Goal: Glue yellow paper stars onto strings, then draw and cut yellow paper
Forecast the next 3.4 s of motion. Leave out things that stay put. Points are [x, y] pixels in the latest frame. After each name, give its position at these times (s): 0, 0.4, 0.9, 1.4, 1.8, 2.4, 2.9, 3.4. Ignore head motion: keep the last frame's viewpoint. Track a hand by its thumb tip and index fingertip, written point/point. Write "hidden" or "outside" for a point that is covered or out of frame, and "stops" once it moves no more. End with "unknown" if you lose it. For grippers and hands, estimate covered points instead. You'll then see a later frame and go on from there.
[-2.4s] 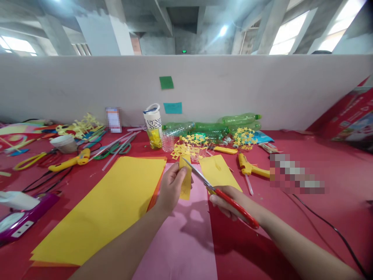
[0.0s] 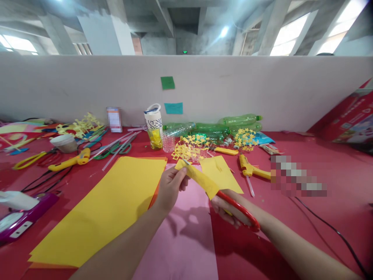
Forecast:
yellow paper strip: [197, 177] [197, 177] [197, 176] [196, 177] [181, 178] [181, 172] [164, 170] [165, 170]
left hand: [187, 168]/[187, 183] [186, 168]/[184, 184] [187, 167]/[188, 180] [185, 166]/[184, 181] [182, 163]/[182, 167] [197, 176]/[197, 186] [178, 163]/[183, 178] [179, 165]/[183, 174]
right hand: [210, 199]/[220, 214] [210, 200]/[220, 215] [207, 198]/[217, 215] [207, 197]/[218, 212] [208, 194]/[220, 209] [214, 189]/[221, 209] [208, 199]/[218, 214] [207, 199]/[216, 215]

